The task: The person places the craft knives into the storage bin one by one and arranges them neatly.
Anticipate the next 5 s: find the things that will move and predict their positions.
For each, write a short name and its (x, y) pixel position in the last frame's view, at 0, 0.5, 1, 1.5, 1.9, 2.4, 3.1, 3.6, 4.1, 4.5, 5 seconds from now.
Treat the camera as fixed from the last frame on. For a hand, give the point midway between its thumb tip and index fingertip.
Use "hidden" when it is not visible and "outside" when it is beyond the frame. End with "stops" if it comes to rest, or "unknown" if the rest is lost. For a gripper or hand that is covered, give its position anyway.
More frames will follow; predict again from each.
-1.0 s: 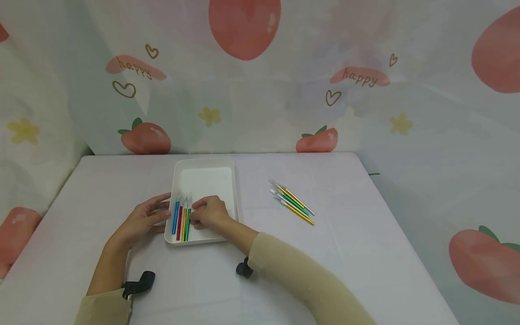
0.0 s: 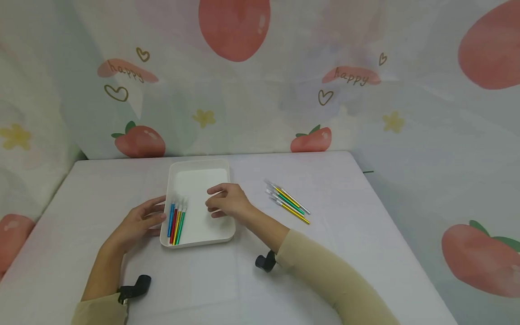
silver craft knife: (292, 199) (292, 199) (292, 199) (292, 199) (292, 199) (292, 199) (297, 196) (293, 195) (288, 191) (271, 188) (250, 191)
right hand: (217, 198) (243, 190) (266, 187) (284, 185) (296, 184) (305, 187) (306, 193) (303, 195) (295, 189) (279, 187) (258, 190)

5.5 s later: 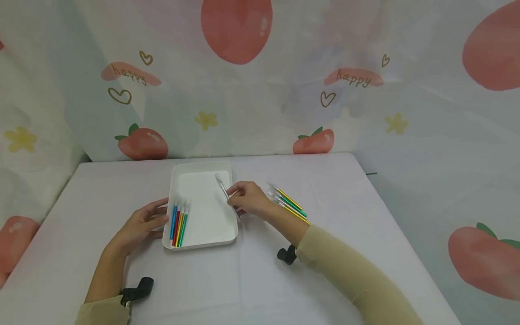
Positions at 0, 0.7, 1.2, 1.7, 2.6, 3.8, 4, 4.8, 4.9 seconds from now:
silver craft knife: (227, 196) (207, 206) (198, 211) (195, 217) (193, 221) stops
right hand: (237, 198) (215, 204) (207, 205) (204, 212) (201, 215) (213, 207) (222, 202) (269, 185) (274, 184)

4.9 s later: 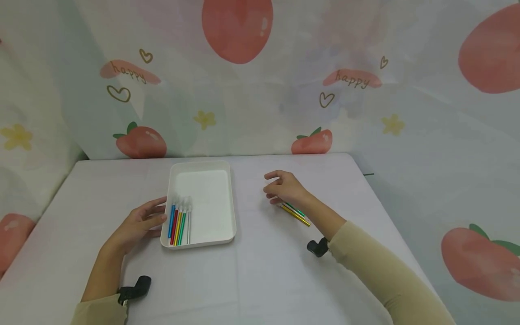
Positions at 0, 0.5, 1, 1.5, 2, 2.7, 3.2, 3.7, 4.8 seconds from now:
gold craft knife: (284, 196) (284, 196) (284, 196) (287, 193) (286, 194) (282, 190) (265, 192) (250, 195) (210, 205)
right hand: (273, 183) (292, 181) (296, 189) (300, 190) (295, 194) (290, 188) (274, 190) (258, 193) (219, 206)

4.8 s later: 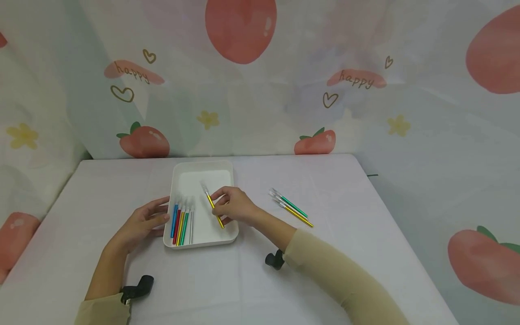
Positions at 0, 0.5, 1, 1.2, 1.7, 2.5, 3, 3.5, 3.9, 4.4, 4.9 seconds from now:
gold craft knife: (213, 205) (201, 213) (202, 219) (200, 220) stops
right hand: (221, 207) (210, 214) (211, 216) (209, 219) (208, 218) (223, 206) (244, 198) (269, 194) (287, 189) (300, 191) (306, 196)

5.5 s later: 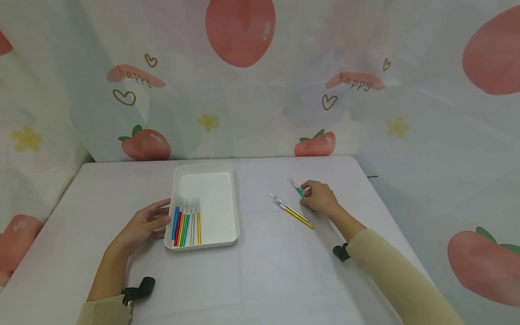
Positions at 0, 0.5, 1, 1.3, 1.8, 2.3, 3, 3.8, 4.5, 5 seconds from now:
green craft knife: (303, 194) (301, 196) (290, 195) (282, 197) (267, 199) (250, 203) (228, 203) (220, 209) (212, 217) (206, 220)
right hand: (310, 194) (308, 194) (297, 193) (289, 194) (274, 197) (258, 201) (238, 205) (228, 209) (219, 215) (214, 215)

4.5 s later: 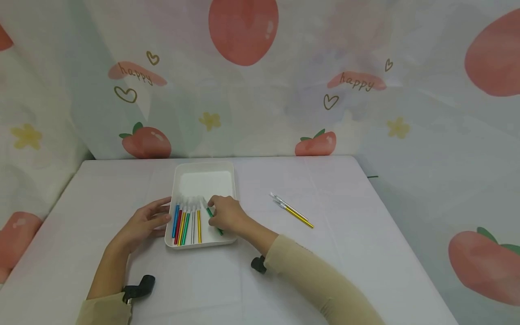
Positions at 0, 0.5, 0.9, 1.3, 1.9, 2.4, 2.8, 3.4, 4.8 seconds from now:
silver craft knife: (288, 206) (288, 206) (288, 206) (288, 206) (288, 206) (288, 206) (296, 202) (298, 201) (270, 198)
right hand: (219, 213) (215, 213) (215, 212) (222, 204) (270, 193) (298, 200) (306, 198) (306, 200) (278, 196)

